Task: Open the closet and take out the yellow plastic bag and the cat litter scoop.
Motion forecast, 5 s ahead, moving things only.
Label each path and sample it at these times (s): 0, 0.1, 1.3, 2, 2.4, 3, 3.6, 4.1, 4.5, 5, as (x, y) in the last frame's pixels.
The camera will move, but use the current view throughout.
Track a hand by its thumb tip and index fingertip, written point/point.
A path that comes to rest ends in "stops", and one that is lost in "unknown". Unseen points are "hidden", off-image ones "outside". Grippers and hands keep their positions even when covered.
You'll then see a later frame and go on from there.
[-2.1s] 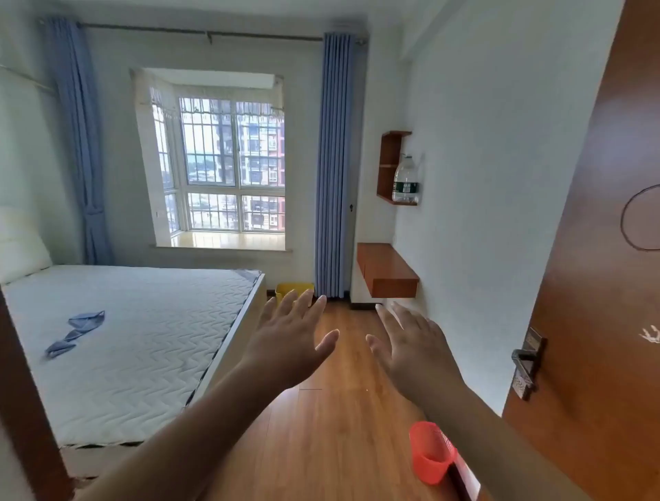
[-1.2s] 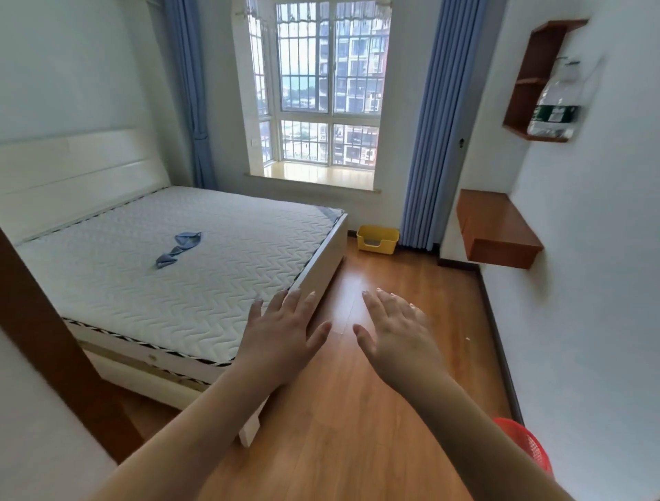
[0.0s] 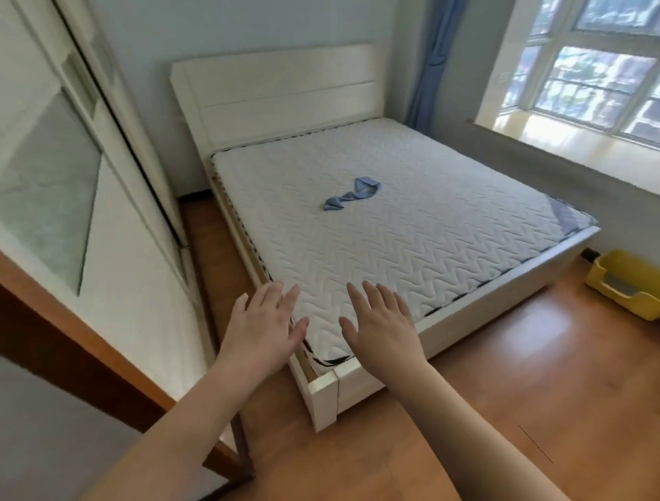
white sliding closet door with glass strip: (49, 191) (49, 191) (49, 191) (75, 148) (91, 117) (93, 111) (95, 92) (92, 92) (111, 112) (111, 112)
left hand: (308, 313)/(297, 281) (288, 310)/(274, 282) (151, 278)/(114, 253) (147, 304)/(106, 285) (143, 271)/(82, 265) (142, 260)/(84, 249) (136, 218)/(95, 204) (129, 274)/(98, 268) (138, 339)/(105, 341) (151, 365)/(123, 371)
right hand: (342, 312)/(351, 276) (325, 305)/(331, 270) (57, 221)/(53, 203) (38, 199)/(49, 185) (6, 184)/outside (11, 198)/outside (42, 152)/(35, 96) (65, 162)/(49, 121) (61, 256)/(21, 243) (103, 334)/(73, 339)

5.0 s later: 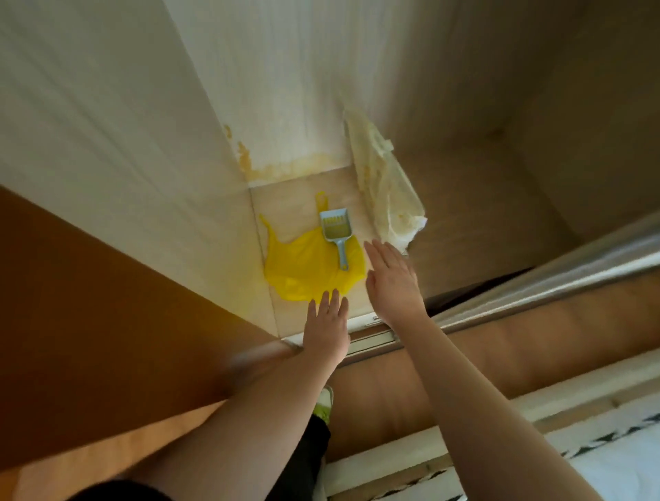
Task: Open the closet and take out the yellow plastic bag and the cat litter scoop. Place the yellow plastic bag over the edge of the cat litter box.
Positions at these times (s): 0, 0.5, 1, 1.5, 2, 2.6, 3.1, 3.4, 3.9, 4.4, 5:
yellow plastic bag: (309, 265) (309, 265) (309, 265) (318, 277) (332, 289) (414, 413) outside outside hidden hidden hidden
light blue cat litter scoop: (336, 228) (336, 228) (339, 230) (356, 255) (367, 278) (479, 423) outside hidden hidden hidden hidden
left hand: (345, 325)/(343, 293) (337, 314)/(333, 295) (329, 316)/(321, 292) (336, 332)/(330, 305) (345, 348)/(339, 315) (351, 463)/(366, 411) outside outside unknown
right hand: (373, 273)/(367, 242) (348, 282)/(345, 260) (348, 284)/(341, 267) (346, 294)/(349, 295) (370, 320)/(373, 306) outside outside outside unknown

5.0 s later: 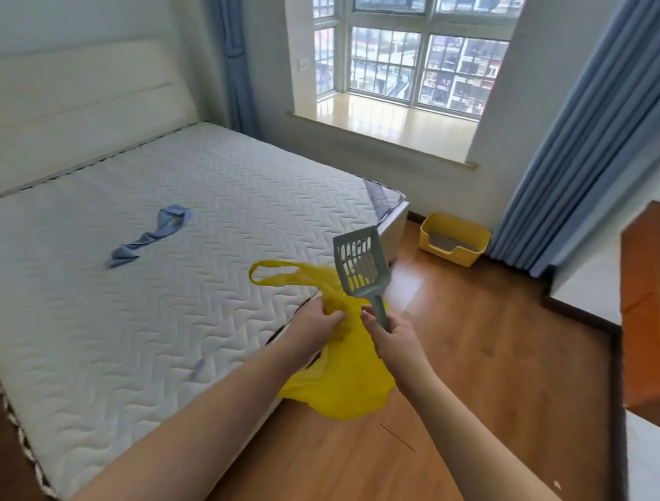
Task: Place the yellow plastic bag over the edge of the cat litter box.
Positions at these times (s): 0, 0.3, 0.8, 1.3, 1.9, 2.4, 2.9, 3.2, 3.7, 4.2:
yellow plastic bag: (342, 356) (401, 348) (380, 269) (403, 229) (460, 189) (452, 192) (438, 197) (450, 174) (485, 164) (498, 156)
light blue cat litter scoop: (363, 268) (409, 247) (421, 205) (480, 213) (511, 175) (484, 174) (499, 178) (499, 150) (545, 150) (547, 162)
left hand: (340, 312)/(343, 306) (385, 311)/(398, 286) (371, 239)/(374, 225) (357, 204)/(359, 198) (442, 190)/(453, 186) (441, 175)/(453, 182) (417, 162)/(422, 169) (439, 162)/(438, 154) (454, 157)/(470, 145) (470, 143)/(477, 144)
right hand: (363, 312)/(359, 310) (390, 291)/(392, 289) (403, 240)/(399, 246) (468, 243)/(463, 257) (501, 194)/(493, 201) (477, 191)/(485, 184) (489, 195)/(487, 209) (481, 162)/(476, 177) (513, 166)/(509, 170) (518, 167)/(514, 177)

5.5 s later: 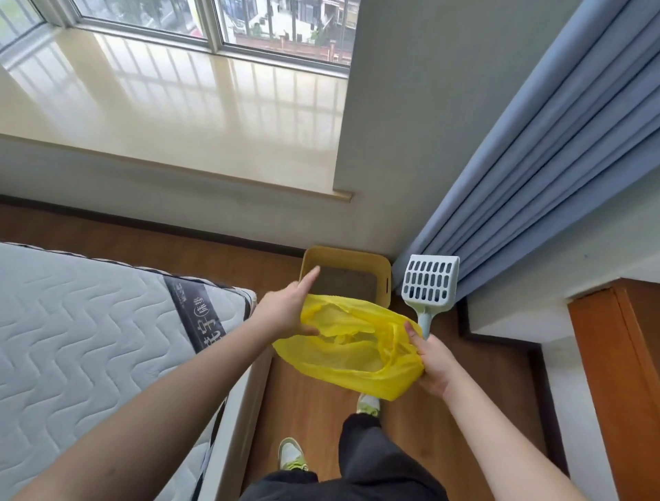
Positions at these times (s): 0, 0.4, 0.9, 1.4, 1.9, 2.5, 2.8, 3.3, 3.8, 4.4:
yellow plastic bag: (351, 346) (364, 327) (347, 330) (339, 344) (337, 344) (328, 333) (334, 334) (325, 332) stops
light blue cat litter scoop: (430, 288) (418, 262) (398, 281) (375, 309) (365, 320) (329, 327) (334, 349) (335, 352) (333, 363) (334, 356)
left hand: (320, 331)/(316, 268) (331, 293)/(325, 296) (335, 313)/(330, 308) (325, 332)/(324, 325) (318, 329)/(316, 332) (316, 321)/(313, 323) (319, 316)/(315, 320) (321, 320)/(314, 313) (315, 339)/(320, 334) (300, 339)/(319, 332)
right hand: (402, 323)/(388, 329) (401, 296)/(400, 309) (378, 313)/(389, 314) (368, 330)/(372, 331) (368, 331)/(367, 332) (339, 335)/(334, 331) (345, 354)/(345, 355) (350, 355)/(342, 347) (349, 349)/(345, 346) (350, 352)/(337, 338)

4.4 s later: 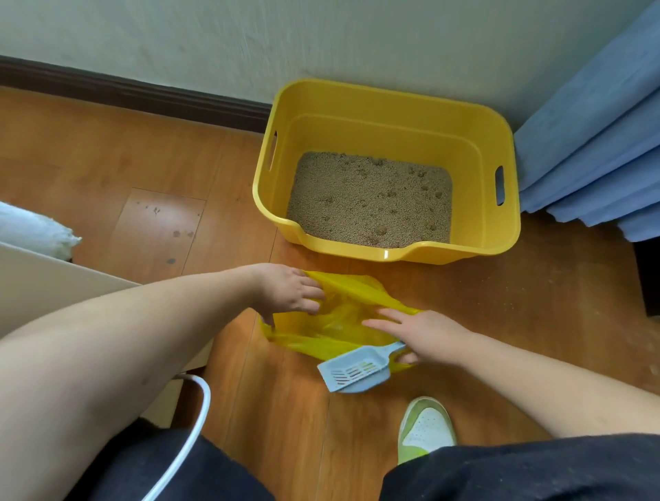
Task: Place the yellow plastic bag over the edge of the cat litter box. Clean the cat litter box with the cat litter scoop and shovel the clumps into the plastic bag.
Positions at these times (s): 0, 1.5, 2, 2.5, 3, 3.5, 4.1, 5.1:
yellow plastic bag: (338, 315) (327, 284) (336, 285) (346, 290) (339, 301) stops
light blue cat litter scoop: (357, 368) (374, 302) (381, 332) (372, 319) (369, 276) (378, 285) (462, 203) (417, 225)
left hand: (267, 324)/(317, 305) (290, 307)/(282, 285) (271, 315)/(250, 281) (285, 304)/(302, 299) (284, 334)/(293, 342) (269, 347)/(305, 320) (318, 214)/(319, 175) (313, 190)/(302, 160)
right hand: (397, 356)/(364, 318) (410, 305)/(424, 300) (426, 330)/(428, 315) (407, 331)/(415, 324) (397, 280)/(397, 283) (423, 304)/(412, 279) (505, 232)/(499, 220) (440, 217)/(435, 216)

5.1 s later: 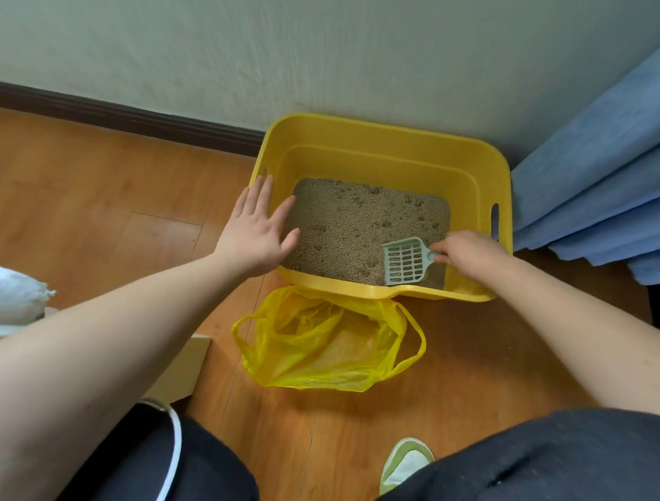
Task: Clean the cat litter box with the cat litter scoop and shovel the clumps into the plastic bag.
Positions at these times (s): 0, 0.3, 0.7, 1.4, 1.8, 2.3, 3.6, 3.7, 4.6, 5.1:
light blue cat litter scoop: (408, 260) (381, 261) (360, 259) (367, 225) (372, 234) (369, 240) (345, 305) (354, 278) (446, 256) (443, 257)
left hand: (298, 228)/(290, 195) (289, 227)/(280, 193) (289, 226)/(281, 192) (287, 219)/(280, 188) (288, 220)/(282, 190) (288, 224)/(283, 193) (287, 226)/(284, 201) (288, 225)/(285, 200) (293, 234)/(298, 212) (293, 233)/(298, 209)
right hand: (432, 254)/(428, 251) (398, 258)/(396, 252) (372, 262)/(373, 256) (398, 251)/(390, 243) (404, 254)/(395, 246) (408, 259)/(400, 241) (390, 314)/(387, 300) (396, 293)/(394, 277) (476, 237)/(473, 240) (469, 237)/(474, 244)

